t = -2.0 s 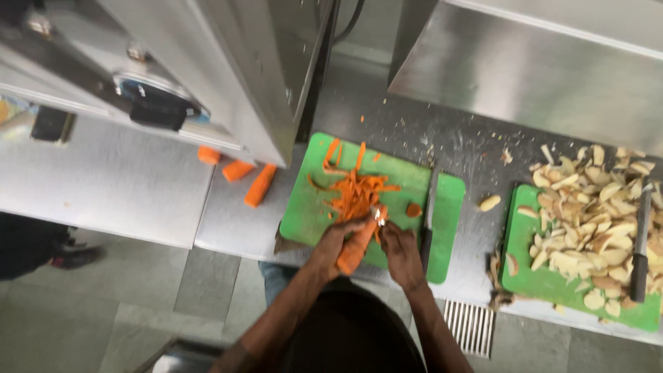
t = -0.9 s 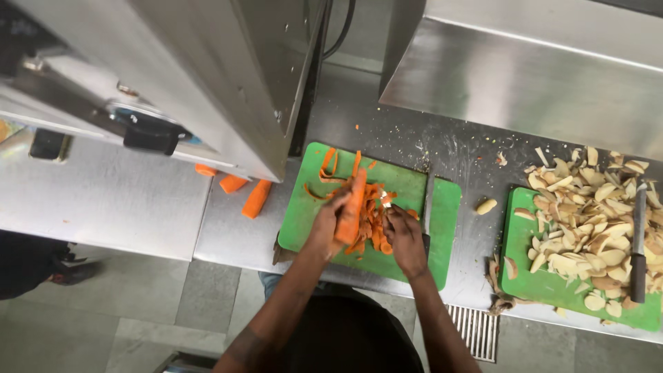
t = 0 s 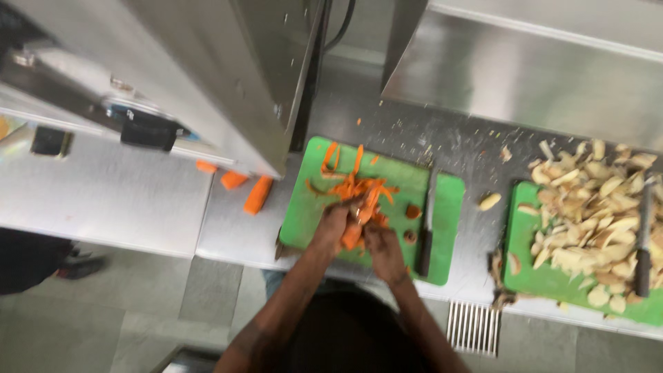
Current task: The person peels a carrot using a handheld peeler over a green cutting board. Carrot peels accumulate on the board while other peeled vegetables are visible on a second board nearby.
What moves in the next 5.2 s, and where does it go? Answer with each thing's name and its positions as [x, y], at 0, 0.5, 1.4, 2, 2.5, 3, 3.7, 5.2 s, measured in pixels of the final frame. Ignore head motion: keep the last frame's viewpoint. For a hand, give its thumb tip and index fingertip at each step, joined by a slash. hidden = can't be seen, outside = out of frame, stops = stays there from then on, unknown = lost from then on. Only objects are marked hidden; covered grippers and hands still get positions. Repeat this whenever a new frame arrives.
large orange carrot: [360, 219] [356, 208] [352, 230] [355, 215] [347, 191] [337, 194] [334, 189] [347, 195]
metal peeler with dark handle: [363, 221] [367, 222] [376, 192] [356, 220] [358, 221] [373, 211] [344, 229] [357, 222]
left hand: [359, 201]/[369, 197] [349, 195]/[358, 185] [347, 216]/[362, 211] [349, 202]/[360, 201] [338, 174]/[352, 171] [330, 176]/[341, 177] [327, 176]/[339, 173] [340, 174]/[344, 178]
right hand: [369, 225]/[367, 238] [372, 230]/[369, 246] [383, 200]/[382, 209] [365, 228]/[362, 242] [364, 229]/[363, 242] [378, 209]/[370, 227] [351, 236]/[348, 250] [364, 228]/[359, 238]

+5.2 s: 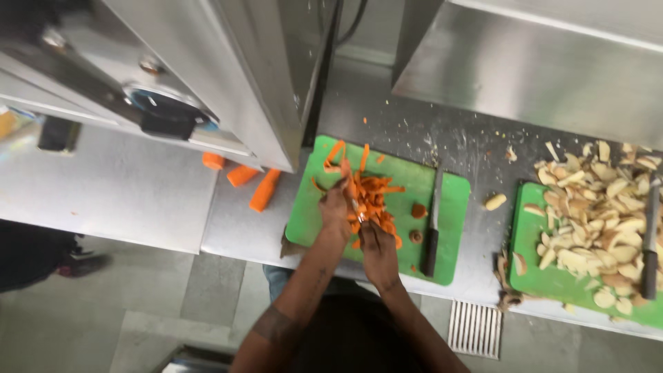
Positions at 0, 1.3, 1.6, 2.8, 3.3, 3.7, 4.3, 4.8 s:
large orange carrot: [350, 194] [339, 192] [353, 217] [355, 192] [344, 201] [350, 217] [356, 212] [344, 197]
metal peeler with dark handle: [362, 220] [372, 219] [384, 185] [357, 219] [383, 206] [376, 186] [358, 218] [352, 224]
left hand: [343, 172]/[347, 176] [334, 181]/[344, 179] [348, 207]/[360, 206] [343, 181]/[347, 187] [333, 195]/[348, 195] [341, 207]/[350, 212] [342, 206]/[351, 208] [334, 192]/[340, 192]
right hand: [368, 226]/[363, 236] [379, 216]/[369, 233] [385, 190]/[383, 205] [362, 226]/[357, 239] [387, 206]/[380, 221] [382, 193]/[377, 198] [361, 223]/[356, 235] [359, 229]/[350, 232]

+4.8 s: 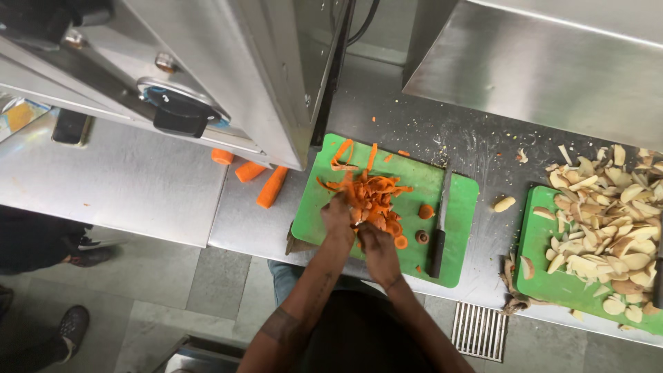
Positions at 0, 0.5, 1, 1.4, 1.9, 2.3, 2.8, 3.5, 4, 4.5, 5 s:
large orange carrot: [350, 197] [355, 198] [354, 188] [349, 217] [346, 180] [360, 192] [348, 203] [380, 215] [383, 217] [366, 223] [362, 234]
metal peeler with dark handle: [357, 224] [374, 207] [373, 209] [393, 208] [389, 218] [408, 211] [394, 204] [386, 226] [393, 225] [408, 213] [394, 192]
left hand: [340, 191]/[346, 192] [349, 186]/[365, 180] [351, 174]/[361, 175] [346, 202]/[353, 202] [369, 202]/[372, 190] [370, 215]/[364, 206] [355, 199]/[354, 203] [375, 221]/[374, 201] [396, 228]/[381, 218] [358, 219]/[367, 219] [355, 219]/[370, 229]
right hand: [365, 229]/[355, 232] [379, 207]/[376, 222] [378, 205]/[376, 226] [399, 199]/[392, 215] [394, 208]/[401, 235] [411, 201]/[413, 225] [395, 206]/[399, 222] [387, 225]/[388, 225] [399, 227]/[397, 232] [411, 215]/[417, 234] [401, 198]/[396, 211]

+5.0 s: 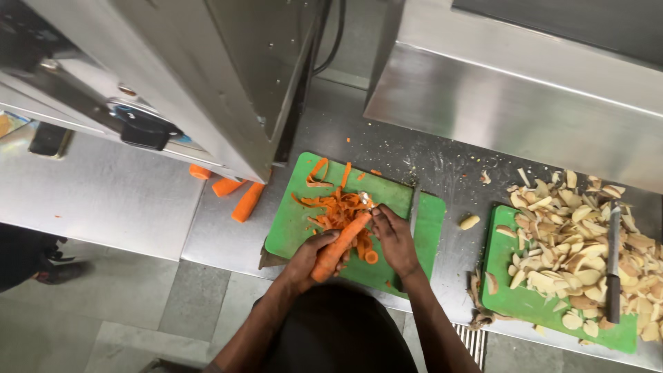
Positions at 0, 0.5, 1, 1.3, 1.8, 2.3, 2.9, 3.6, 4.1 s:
large orange carrot: [340, 247] [331, 244] [337, 243] [334, 243] [338, 223] [331, 211] [334, 230] [335, 215] [341, 226]
metal peeler with dark handle: [370, 206] [362, 208] [355, 215] [343, 229] [344, 224] [360, 224] [366, 205] [344, 245] [365, 202]
left hand: [332, 232]/[347, 242] [326, 226]/[343, 233] [333, 227]/[346, 233] [333, 221]/[345, 228] [332, 207]/[342, 210] [325, 192]/[340, 189] [328, 214]/[339, 218] [333, 200]/[344, 202] [340, 210]/[352, 218]
right hand: [376, 212]/[372, 224] [368, 214]/[368, 225] [362, 227]/[360, 238] [351, 236]/[348, 243] [350, 231]/[344, 238] [362, 235]/[358, 250] [371, 212]/[367, 226] [343, 262]/[346, 257] [370, 209]/[367, 221]

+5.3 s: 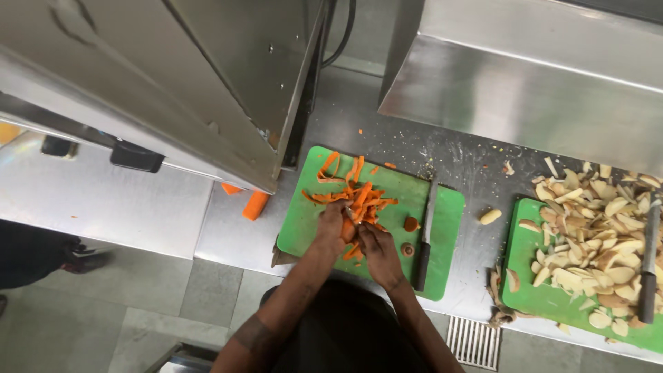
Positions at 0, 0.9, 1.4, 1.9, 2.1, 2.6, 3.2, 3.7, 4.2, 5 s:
large orange carrot: [352, 216] [346, 193] [362, 193] [355, 191] [347, 195] [352, 201] [373, 216] [359, 208] [372, 217] [357, 218]
metal peeler with dark handle: [357, 223] [358, 225] [372, 206] [356, 221] [360, 230] [376, 229] [374, 234] [381, 230] [378, 232] [399, 227]
left hand: [345, 199]/[354, 201] [336, 185]/[346, 188] [356, 178]/[372, 180] [350, 187]/[367, 188] [340, 183]/[356, 186] [364, 222]/[350, 209] [370, 228]/[361, 209] [358, 220]/[352, 205] [376, 227]/[362, 214] [346, 211]/[354, 212]
right hand: [363, 230]/[358, 243] [361, 233]/[355, 237] [376, 208]/[373, 219] [361, 231]/[356, 235] [364, 234]/[362, 250] [379, 236]/[381, 229] [375, 240]/[374, 241] [384, 237]/[383, 243] [377, 239]/[380, 240] [403, 234]/[396, 237]

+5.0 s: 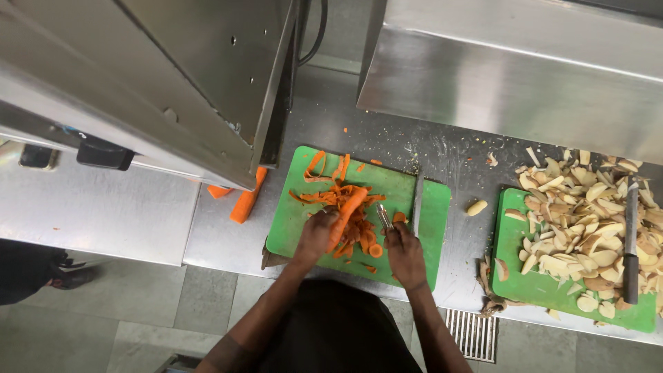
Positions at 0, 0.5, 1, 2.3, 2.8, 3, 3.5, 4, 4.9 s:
large orange carrot: [345, 217] [351, 229] [349, 235] [344, 202] [350, 216] [347, 200] [338, 192] [337, 192] [342, 197]
metal peeler with dark handle: [387, 223] [387, 199] [381, 211] [367, 214] [353, 213] [337, 225] [344, 212] [353, 211] [364, 200]
left hand: [334, 210]/[342, 211] [343, 222]/[358, 224] [346, 220]/[359, 221] [335, 196]/[348, 194] [344, 202]/[355, 200] [338, 198]/[351, 198] [331, 185]/[345, 183] [328, 181]/[344, 183] [331, 183]/[350, 187]
right hand: [391, 230]/[385, 233] [391, 205]/[386, 217] [385, 219]/[380, 227] [381, 221]/[368, 224] [361, 221]/[359, 231] [348, 236]/[346, 243] [351, 222]/[348, 229] [356, 218]/[350, 227] [368, 205]/[362, 217]

